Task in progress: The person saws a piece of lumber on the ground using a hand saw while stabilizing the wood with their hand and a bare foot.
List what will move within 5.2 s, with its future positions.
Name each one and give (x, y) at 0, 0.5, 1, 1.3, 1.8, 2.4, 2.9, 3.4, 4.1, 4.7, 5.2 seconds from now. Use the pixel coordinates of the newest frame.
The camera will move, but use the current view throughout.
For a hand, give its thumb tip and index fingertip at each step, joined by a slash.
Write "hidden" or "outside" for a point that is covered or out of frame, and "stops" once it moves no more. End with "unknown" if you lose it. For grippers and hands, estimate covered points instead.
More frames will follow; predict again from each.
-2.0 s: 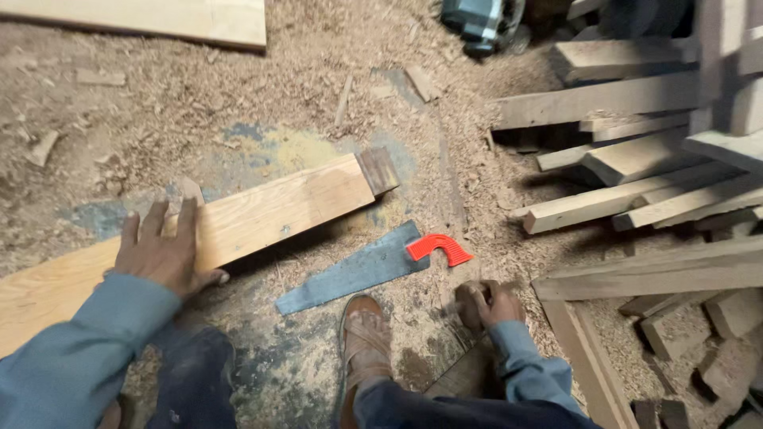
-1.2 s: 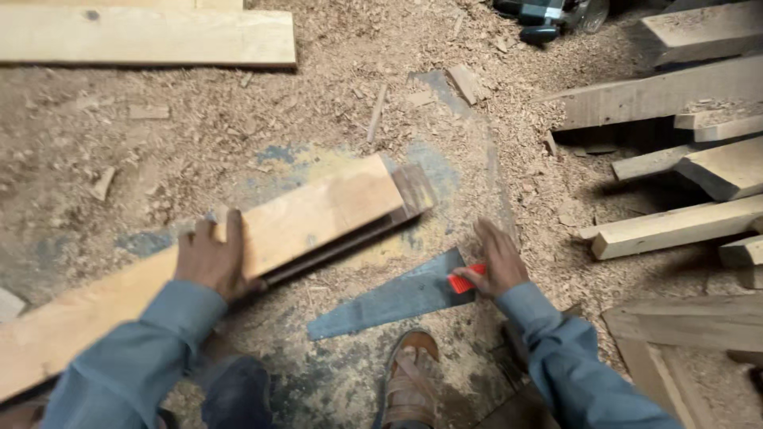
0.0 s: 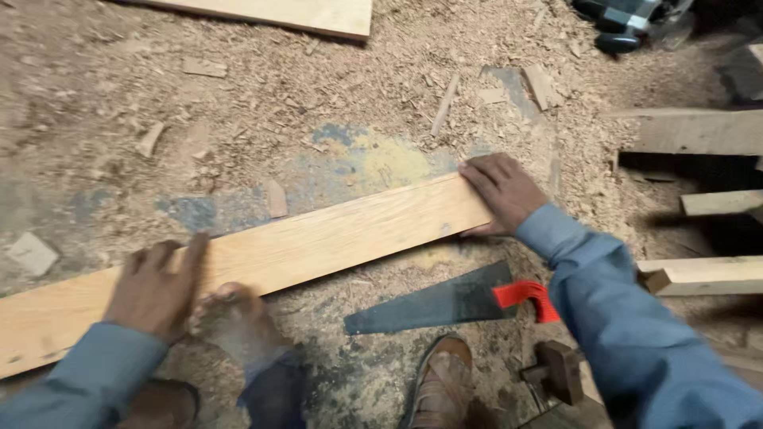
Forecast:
long pale wooden plank: (232, 263) (229, 261) (259, 237) (257, 242) (248, 240) (227, 218) (251, 208) (273, 217) (357, 197) (283, 198) (277, 205)
hand saw with red handle: (453, 300) (453, 300) (453, 300) (453, 300) (453, 300) (453, 300) (453, 300) (453, 300) (462, 300) (460, 317) (489, 282)
left hand: (181, 297)/(192, 233) (188, 285)/(203, 236) (205, 289)/(208, 215) (226, 290)/(208, 217) (202, 261)/(219, 216) (189, 269)/(150, 183) (217, 263)/(177, 180) (261, 345)/(232, 250) (468, 187)/(461, 141) (459, 167)/(443, 141) (453, 166)/(438, 152)
right hand: (463, 237)/(464, 167) (473, 235)/(470, 167) (470, 235)/(475, 165) (473, 234)/(477, 164) (465, 230)/(471, 164) (434, 229)/(438, 152) (454, 222)/(466, 149) (454, 224)/(492, 153) (531, 304)/(556, 267) (540, 330)/(546, 304) unknown

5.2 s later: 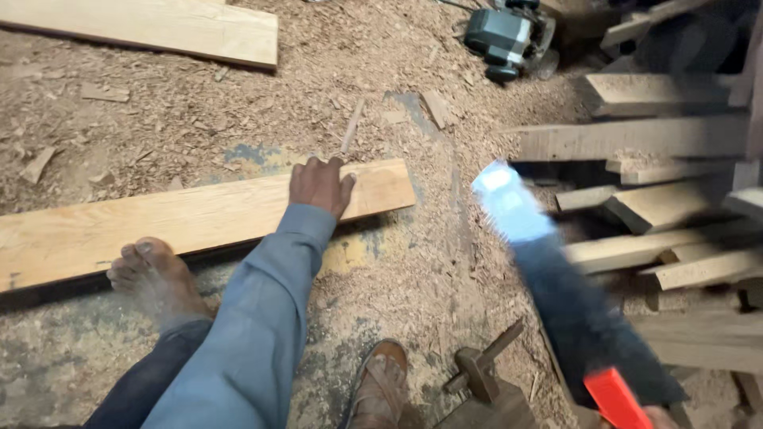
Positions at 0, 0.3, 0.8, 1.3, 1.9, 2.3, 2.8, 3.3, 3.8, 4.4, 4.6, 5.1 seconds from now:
long pale wooden plank: (173, 226) (173, 224) (205, 219) (179, 224) (174, 224) (179, 223) (181, 223) (183, 222) (179, 223) stops
hand saw with red handle: (405, 288) (419, 265) (375, 272) (397, 262) (401, 252) (402, 253) (400, 252) (399, 252) (399, 250) (390, 243) (390, 241) (393, 256)

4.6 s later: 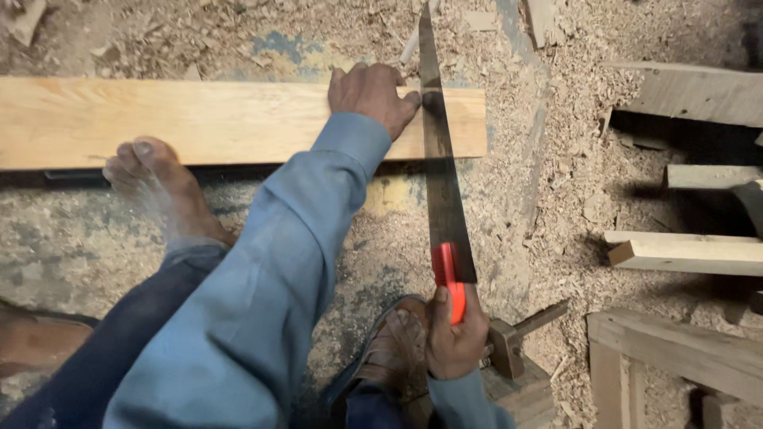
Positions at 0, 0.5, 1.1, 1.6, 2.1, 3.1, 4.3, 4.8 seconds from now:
long pale wooden plank: (185, 123) (182, 124) (183, 122) (176, 127) (185, 121) (194, 107) stops
hand saw with red handle: (444, 191) (442, 210) (450, 227) (442, 180) (448, 191) (456, 139) (445, 168) (444, 171)
left hand: (416, 97)/(397, 91) (414, 97)/(396, 91) (416, 96)/(394, 95) (415, 109)/(396, 103) (417, 156)/(402, 91) (412, 75)/(388, 62) stops
right hand: (441, 286)/(441, 274) (444, 308)/(442, 314) (449, 325)/(441, 333) (439, 279)/(431, 273) (446, 285)/(440, 277) (461, 239)/(449, 242) (449, 268)/(439, 267) (448, 269)/(447, 252)

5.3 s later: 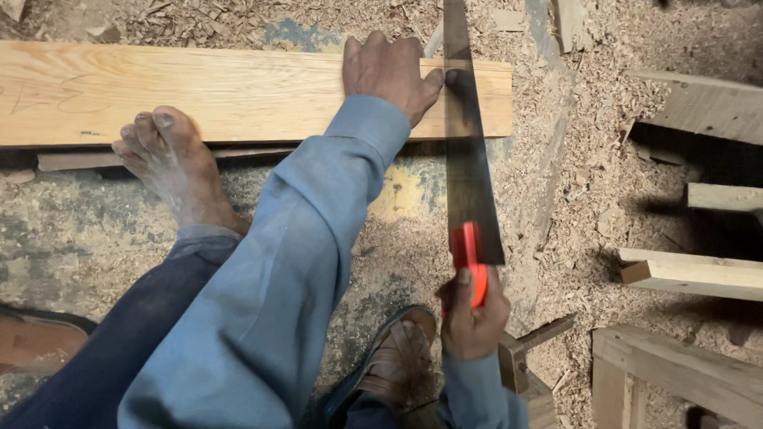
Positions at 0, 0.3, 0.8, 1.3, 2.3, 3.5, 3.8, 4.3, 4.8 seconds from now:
hand saw with red handle: (467, 163) (464, 167) (465, 154) (465, 198) (469, 139) (468, 150) (463, 194) (466, 150) (470, 163)
right hand: (469, 270)/(457, 255) (460, 275)/(455, 262) (462, 257)/(452, 251) (460, 300)/(453, 300) (468, 247)/(454, 249) (463, 258)/(454, 251) (455, 300)/(450, 287) (462, 257)/(448, 260) (469, 269)/(456, 281)

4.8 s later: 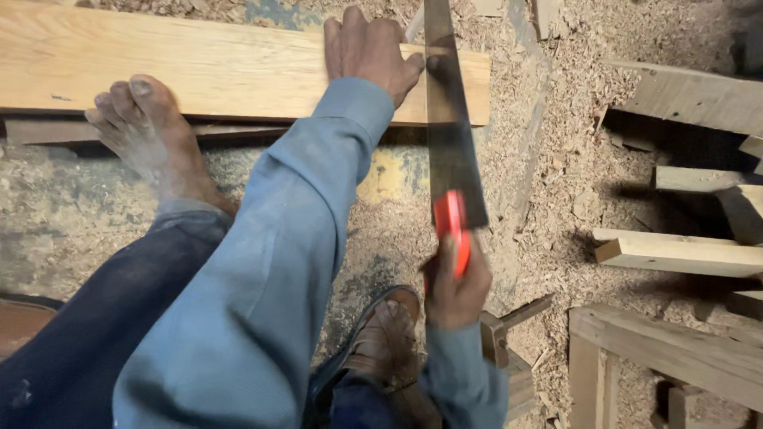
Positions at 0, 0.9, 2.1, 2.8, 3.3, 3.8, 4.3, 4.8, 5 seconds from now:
long pale wooden plank: (176, 67) (179, 71) (174, 73) (186, 80) (185, 79) (173, 72) (177, 65) stops
hand saw with red handle: (451, 137) (445, 158) (444, 187) (439, 189) (440, 207) (439, 158) (447, 181) (442, 172) (444, 198)
left hand: (421, 57)/(397, 48) (421, 58)/(398, 48) (424, 84)/(393, 42) (417, 88)/(388, 55) (417, 89)/(387, 57) (418, 89)/(389, 54) (423, 90)/(394, 47) stops
right hand: (450, 240)/(439, 253) (444, 261)/(432, 267) (438, 288)/(429, 292) (434, 287)/(425, 290) (430, 300)/(425, 304) (434, 260)/(424, 264) (440, 276)/(429, 289) (432, 266)/(421, 273) (435, 290)/(427, 293)

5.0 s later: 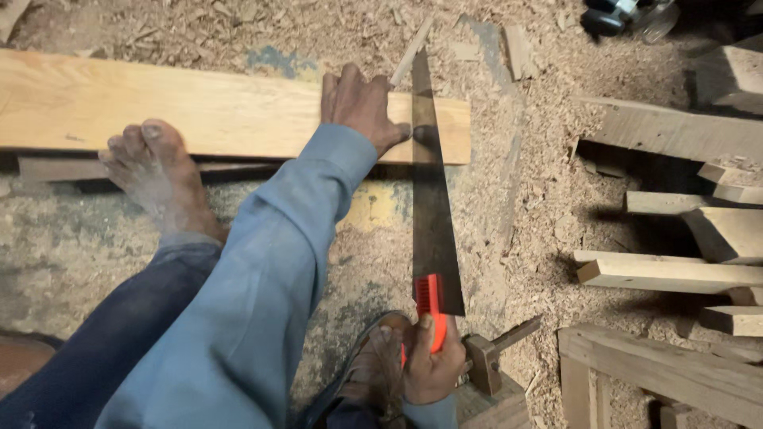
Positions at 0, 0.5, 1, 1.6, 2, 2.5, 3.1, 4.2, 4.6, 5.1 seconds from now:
hand saw with red handle: (433, 226) (432, 201) (427, 238) (431, 233) (432, 228) (436, 148) (436, 182) (430, 253) (436, 132) (435, 225)
left hand: (410, 133)/(380, 98) (413, 133)/(387, 96) (402, 113)/(379, 86) (407, 105)/(379, 82) (413, 109)/(378, 78) (412, 110)/(377, 79) (413, 108)/(379, 78) (414, 115)/(379, 91) stops
right hand: (428, 314)/(421, 317) (422, 286)/(414, 294) (420, 332)/(417, 320) (429, 320)/(423, 322) (430, 316)/(421, 330) (431, 240)/(421, 246) (431, 278)/(422, 285) (424, 337)/(416, 335) (432, 226)/(421, 233) (430, 312)/(421, 315)

